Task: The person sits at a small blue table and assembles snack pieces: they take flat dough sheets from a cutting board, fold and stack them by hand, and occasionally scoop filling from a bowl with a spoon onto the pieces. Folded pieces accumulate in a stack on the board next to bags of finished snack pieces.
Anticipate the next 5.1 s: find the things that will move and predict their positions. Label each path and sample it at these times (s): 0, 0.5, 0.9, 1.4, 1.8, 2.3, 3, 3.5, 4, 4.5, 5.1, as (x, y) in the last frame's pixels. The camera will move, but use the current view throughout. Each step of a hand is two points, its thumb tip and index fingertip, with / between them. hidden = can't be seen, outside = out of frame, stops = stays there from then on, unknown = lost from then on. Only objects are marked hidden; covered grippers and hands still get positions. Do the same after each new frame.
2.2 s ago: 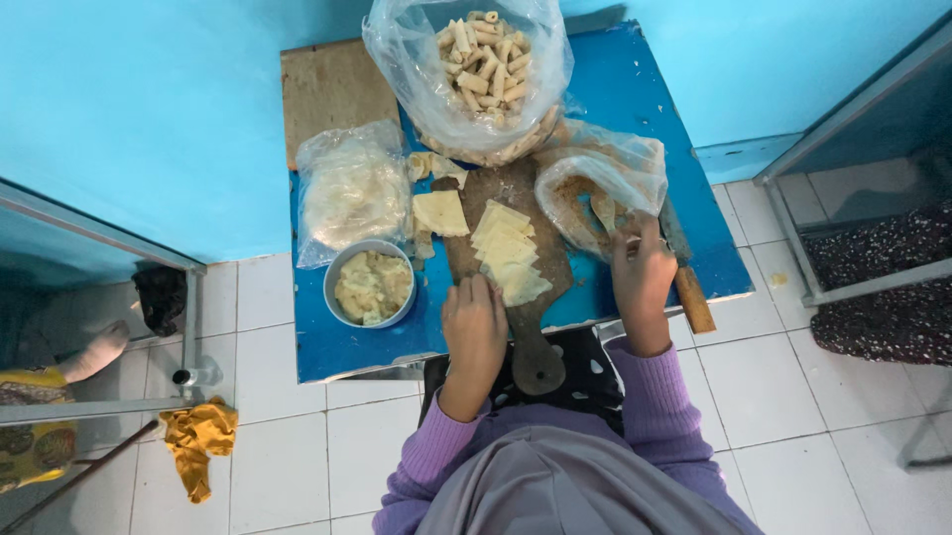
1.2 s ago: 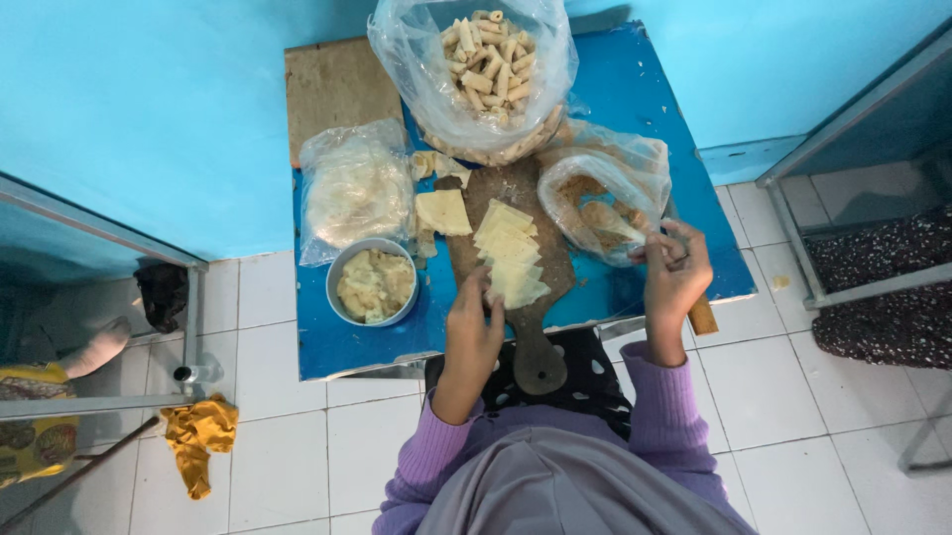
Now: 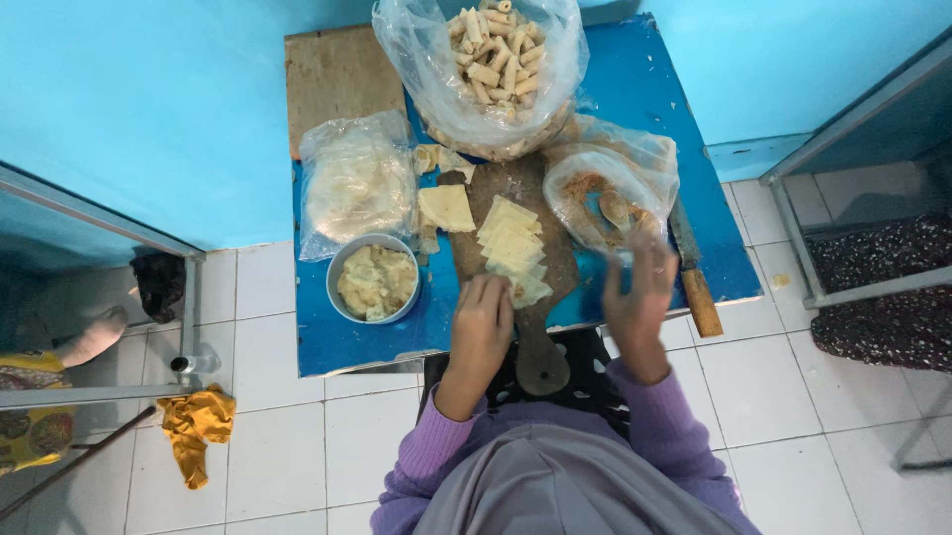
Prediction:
thin dough sheet: (527, 290) (524, 287) (522, 283) (515, 281) (520, 285) (517, 283) (516, 281) (512, 280) (507, 269) (500, 259) (517, 258)
left hand: (506, 294)/(506, 284) (507, 295)/(505, 289) (513, 302)/(511, 294) (513, 303)/(510, 284) (516, 311)/(515, 296) (513, 311)/(512, 294) (507, 293)/(507, 286) (505, 296)/(504, 290) (502, 284)/(505, 278) (498, 271)/(498, 267) (516, 271)/(502, 247)
right hand: (614, 255)/(630, 234) (539, 293)/(551, 253) (533, 293)/(554, 252) (522, 298)/(540, 261) (533, 310)/(529, 276) (531, 306)/(526, 278) (526, 288)/(525, 260) (525, 287)/(519, 256) (522, 284)/(513, 256) (514, 273)/(505, 252) (532, 265)/(545, 222)

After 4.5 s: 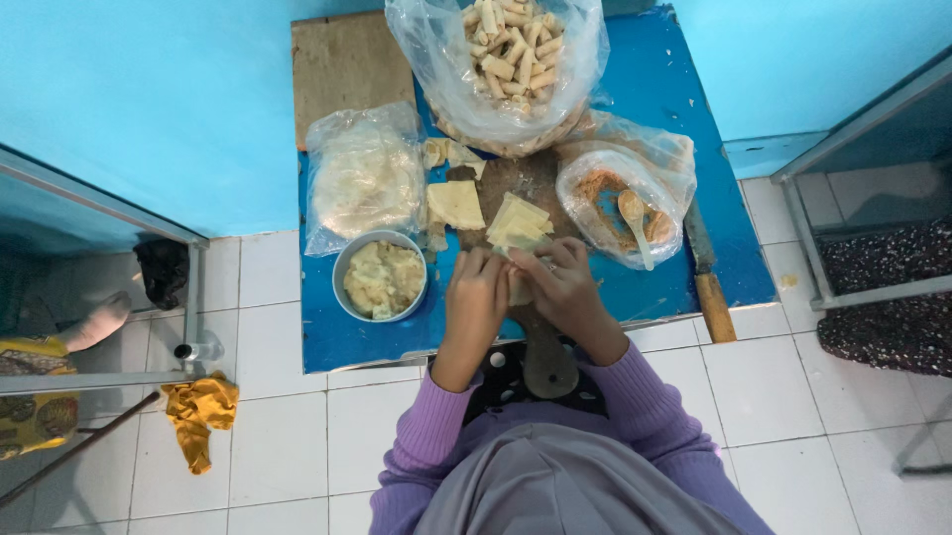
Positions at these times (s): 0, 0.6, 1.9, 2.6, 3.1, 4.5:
small plastic spoon: (635, 221) (635, 221) (632, 223) (630, 215) (547, 280) (627, 223)
thin dough sheet: hidden (525, 289) (533, 270) (520, 287) (520, 289) (526, 280)
left hand: (506, 269)/(506, 265) (525, 270)/(511, 246) (513, 261)/(510, 240) (504, 296)/(496, 264) (499, 291)/(487, 255) (514, 297)/(514, 286)
right hand: (522, 272)/(513, 251) (540, 264)/(555, 221) (636, 250)/(650, 226) (656, 223)/(669, 211) (589, 283)/(595, 264) (537, 290)/(549, 247)

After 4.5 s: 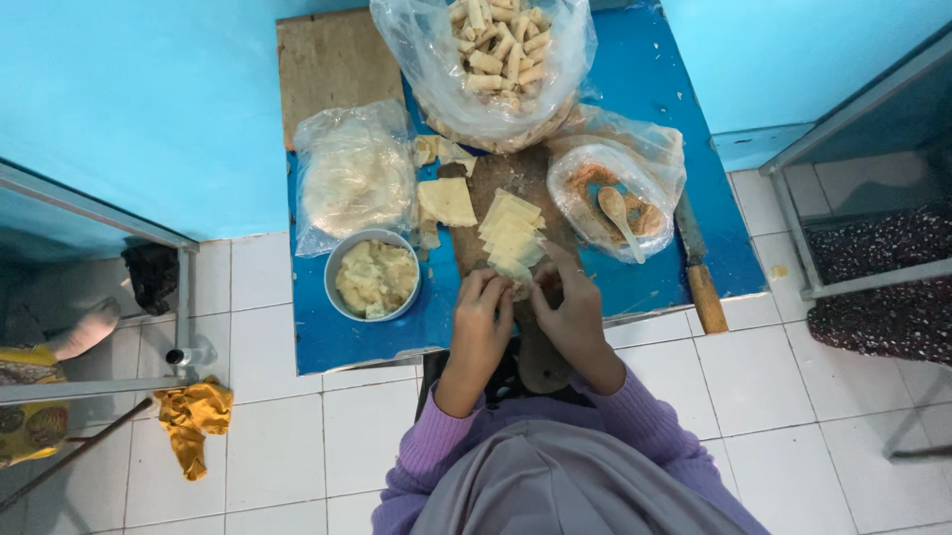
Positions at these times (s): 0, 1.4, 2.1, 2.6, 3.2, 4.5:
thin dough sheet: (519, 276) (511, 275) (509, 270) (507, 263) (502, 260) (501, 44)
left hand: (508, 293)/(507, 282) (512, 305)/(508, 283) (501, 284)/(503, 278) (504, 281)/(505, 274) (502, 277)/(499, 268) (509, 269)/(487, 242)
right hand: (531, 286)/(542, 242) (525, 289)/(524, 271) (522, 288)/(516, 266) (518, 279)/(507, 238) (512, 271)/(503, 244) (613, 147)/(665, 76)

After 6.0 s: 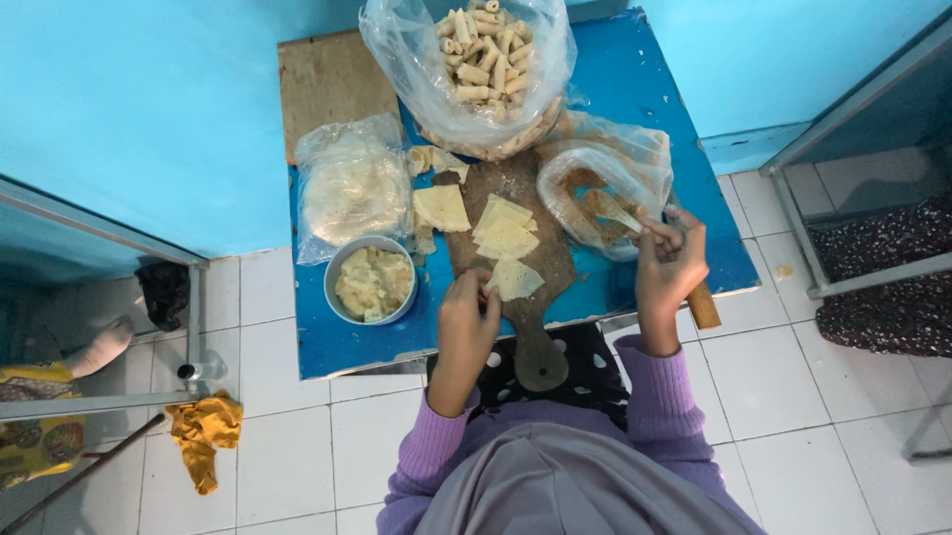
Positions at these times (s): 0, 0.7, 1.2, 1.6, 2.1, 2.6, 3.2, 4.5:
small plastic spoon: (619, 215) (534, 276) (603, 242) (620, 216) stops
thin dough sheet: (513, 279) (515, 281) (515, 280) (520, 279) (518, 273) (513, 270) (513, 271) (512, 258)
left hand: (496, 290)/(489, 281) (495, 285)/(489, 270) (495, 286)/(487, 268) (501, 286)/(502, 273) (507, 299)/(512, 284) (510, 298)/(513, 284) (509, 292)/(508, 284) (507, 268)/(504, 263)
right hand: (646, 226)/(670, 209) (575, 293)/(581, 283) (632, 257)/(653, 249) (547, 282)/(558, 254) (533, 286)/(543, 247) (525, 299)/(529, 266) (526, 286)/(527, 255) (525, 273)/(518, 240)

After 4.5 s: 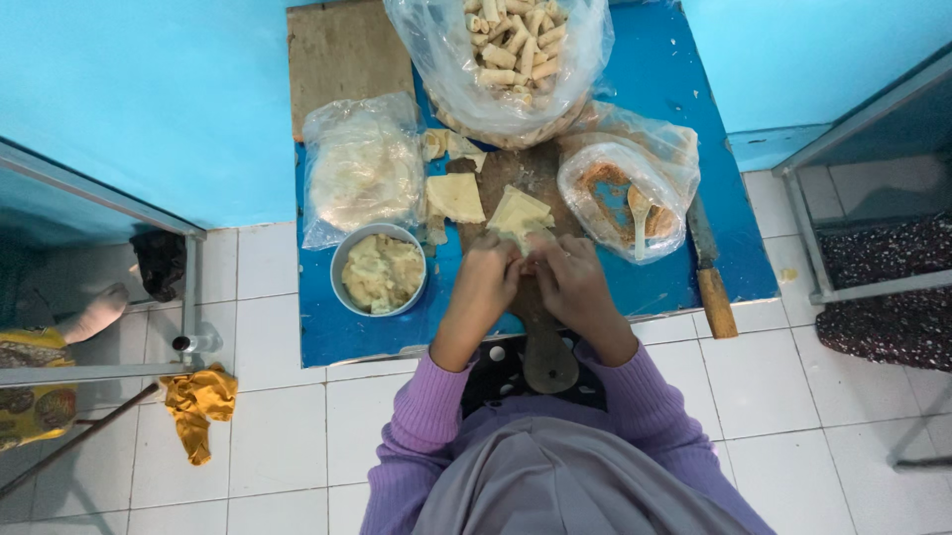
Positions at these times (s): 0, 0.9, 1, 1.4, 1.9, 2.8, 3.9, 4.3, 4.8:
small plastic spoon: (640, 214) (640, 214) (640, 214) (639, 214) (638, 214) (631, 219) (544, 271) (621, 242) (634, 219)
thin dough sheet: (524, 253) (523, 245) (525, 244) (567, 250) hidden hidden hidden hidden hidden
thin dough sheet: hidden hidden hidden (525, 235) (525, 235) (520, 272) stops
left hand: (517, 262)/(514, 257) (518, 249)/(508, 215) (527, 255)/(511, 218) (528, 264)/(506, 230) (508, 248)/(488, 232) (503, 281)/(494, 262) (499, 276)/(494, 260) (496, 273)/(501, 266) (511, 283)/(514, 273)
right hand: (535, 269)/(531, 235) (531, 246)/(541, 215) (537, 249)/(550, 211) (572, 244)/(563, 197) (632, 226)/(652, 207) (657, 226)/(678, 213) (590, 285)/(596, 282) (658, 251)/(675, 245) (545, 285)/(556, 251)

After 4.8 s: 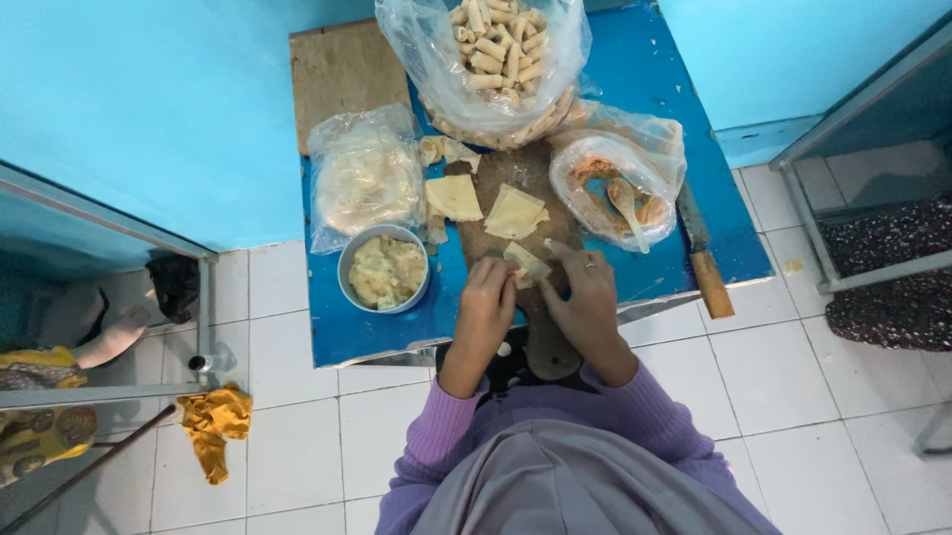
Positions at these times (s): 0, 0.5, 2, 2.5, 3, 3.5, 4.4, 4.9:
thin dough sheet: (525, 266) (520, 258) (516, 253) (517, 250) (512, 245) (515, 241) hidden hidden
thin dough sheet: (516, 215) (516, 215) (516, 215) (516, 215) (516, 215) (516, 215) (522, 212) (524, 251)
left hand: (512, 279)/(515, 269) (515, 279)/(518, 270) (513, 277)/(512, 270) (507, 263)/(510, 256) (503, 257)/(505, 250) (512, 250)/(498, 217) (509, 216)/(500, 210) (504, 252)/(501, 248)
right hand: (546, 280)/(554, 246) (536, 269)/(538, 232) (528, 275)/(526, 242) (529, 259)/(521, 233) (523, 254)/(511, 229) (521, 245)/(516, 205) (629, 229)/(645, 203) (638, 219)/(644, 204)

